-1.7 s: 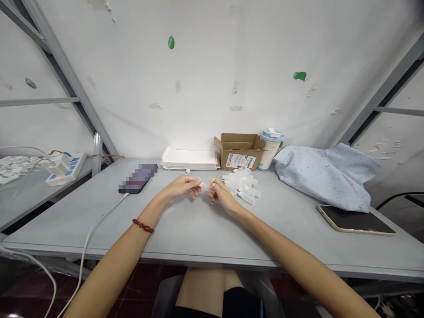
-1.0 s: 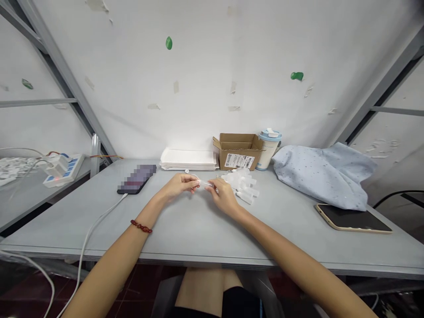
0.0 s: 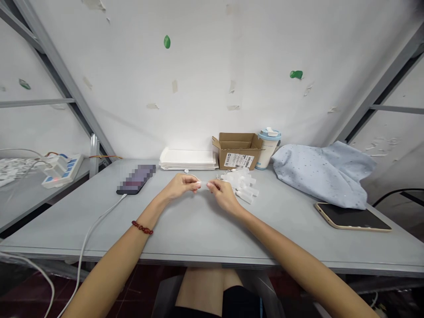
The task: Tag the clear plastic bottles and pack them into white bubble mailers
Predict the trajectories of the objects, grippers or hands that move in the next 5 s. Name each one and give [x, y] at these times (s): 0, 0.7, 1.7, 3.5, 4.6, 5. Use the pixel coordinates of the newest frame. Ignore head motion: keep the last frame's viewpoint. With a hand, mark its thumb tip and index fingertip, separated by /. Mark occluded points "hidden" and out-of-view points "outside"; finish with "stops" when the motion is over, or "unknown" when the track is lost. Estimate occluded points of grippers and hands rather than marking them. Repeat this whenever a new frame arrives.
clear plastic bottle: [204, 184] [203, 182] [206, 185] [184, 199] [195, 186] [198, 185]
small white cap: [186, 170] [186, 170] [186, 170] hidden [189, 175] [193, 177]
right hand: [209, 184]/[210, 193] [208, 184]/[205, 184] [208, 180]/[216, 189] [184, 206]/[182, 197] [195, 201]/[190, 198] [200, 197]/[196, 196]

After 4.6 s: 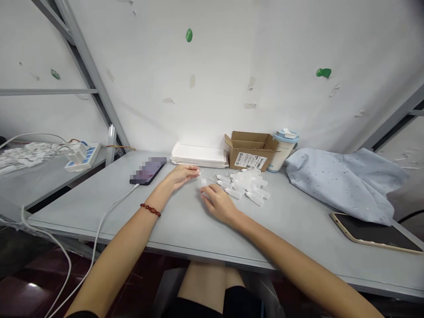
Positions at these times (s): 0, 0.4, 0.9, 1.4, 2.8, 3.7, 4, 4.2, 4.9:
clear plastic bottle: [204, 183] [207, 182] [209, 183] [209, 184] [213, 180] stops
small white cap: [199, 171] [204, 174] [206, 178] [208, 178] [208, 179] stops
left hand: [201, 173]/[199, 170] [204, 175]/[204, 171] [206, 179]/[207, 175] [207, 177]/[209, 176] [211, 175]/[209, 185] [210, 175]/[206, 187] [211, 179]/[207, 187] [212, 182]/[209, 185] [213, 179]/[205, 188]
right hand: [204, 198]/[199, 194] [209, 194]/[205, 193] [211, 192]/[209, 191] [212, 189]/[215, 188] [215, 183]/[214, 177] [214, 184]/[211, 179] [214, 183]/[212, 182] [216, 181]/[214, 189] [215, 182]/[214, 183]

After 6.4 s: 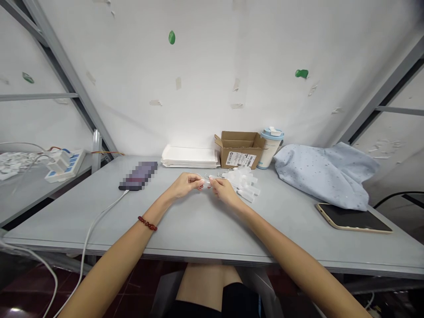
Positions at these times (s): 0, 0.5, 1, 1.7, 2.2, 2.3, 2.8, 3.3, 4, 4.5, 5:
clear plastic bottle: [206, 182] [206, 183] [210, 179] [209, 178] [209, 178] [209, 178] [208, 179] [207, 181] [208, 184] [207, 181] [200, 173]
left hand: [207, 182]/[205, 186] [205, 179]/[202, 187] [201, 172]/[199, 179] [202, 176]/[199, 181] [202, 176]/[199, 181] [202, 176]/[199, 182] [202, 177]/[198, 183] [203, 180]/[200, 185] [206, 183]/[204, 187] [203, 176]/[203, 183] [192, 170]/[190, 173]
right hand: [209, 176]/[211, 189] [205, 185]/[204, 184] [213, 182]/[209, 176] [213, 181]/[208, 175] [212, 181]/[207, 175] [212, 182]/[207, 175] [211, 182]/[204, 177] [210, 185]/[203, 182] [213, 187]/[205, 183] [211, 184]/[204, 179] [212, 182]/[210, 175]

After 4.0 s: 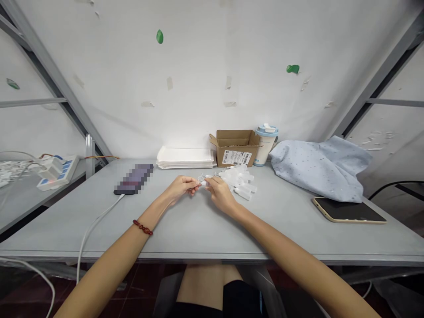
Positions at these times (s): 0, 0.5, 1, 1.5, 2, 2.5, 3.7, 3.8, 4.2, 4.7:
clear plastic bottle: [205, 184] [203, 181] [196, 174] [180, 172] [176, 176] stops
left hand: [202, 183]/[200, 188] [199, 176]/[199, 184] [188, 170]/[186, 174] [173, 169]/[172, 171] [169, 176]/[168, 177] [176, 173]/[175, 174] [193, 177]/[192, 181] [194, 178]/[193, 182] stops
right hand: [209, 187]/[202, 183] [208, 184]/[200, 179] [209, 182]/[206, 175] [212, 185]/[209, 180] [214, 186]/[210, 183] [213, 187]/[208, 184] [205, 185]/[202, 182] stops

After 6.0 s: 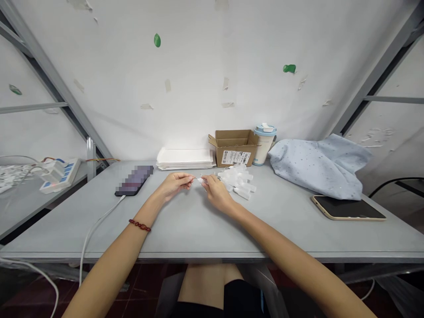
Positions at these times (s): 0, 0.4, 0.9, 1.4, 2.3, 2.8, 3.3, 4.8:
clear plastic bottle: [201, 180] [201, 180] [200, 180] [201, 181] [201, 186] [200, 186] [200, 182] [179, 172]
left hand: [195, 178]/[195, 180] [195, 178]/[195, 180] [195, 178]/[195, 181] [195, 179]/[194, 183] [199, 184]/[197, 187] [199, 184]/[198, 187] [196, 178]/[196, 183] [166, 174]/[165, 175]
right hand: [204, 184]/[200, 179] [204, 184]/[200, 179] [204, 184]/[200, 179] [204, 185]/[199, 181] [206, 190]/[200, 186] [206, 189]/[200, 185] [204, 186]/[199, 181] [216, 189]/[212, 186]

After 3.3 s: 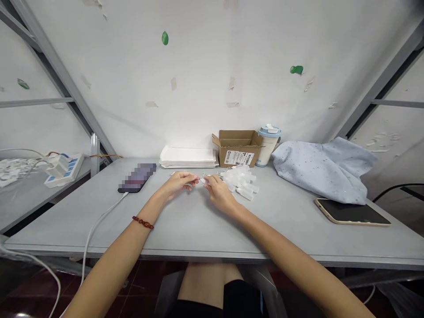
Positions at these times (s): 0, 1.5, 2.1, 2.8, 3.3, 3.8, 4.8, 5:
clear plastic bottle: [203, 181] [181, 170] stops
clear plastic bottle: hidden [212, 178] [214, 190] [211, 191] [210, 191] [208, 184] stops
left hand: [199, 177]/[199, 182] [169, 172]/[168, 173] [173, 172]/[174, 174] [203, 183]/[201, 189] [203, 181]/[200, 186] [198, 175]/[195, 180] [203, 179]/[199, 185] [203, 180]/[199, 185]
right hand: [206, 185]/[202, 180] [219, 188]/[214, 186] [217, 188]/[215, 192] [213, 185]/[209, 187] [209, 184]/[208, 189] stops

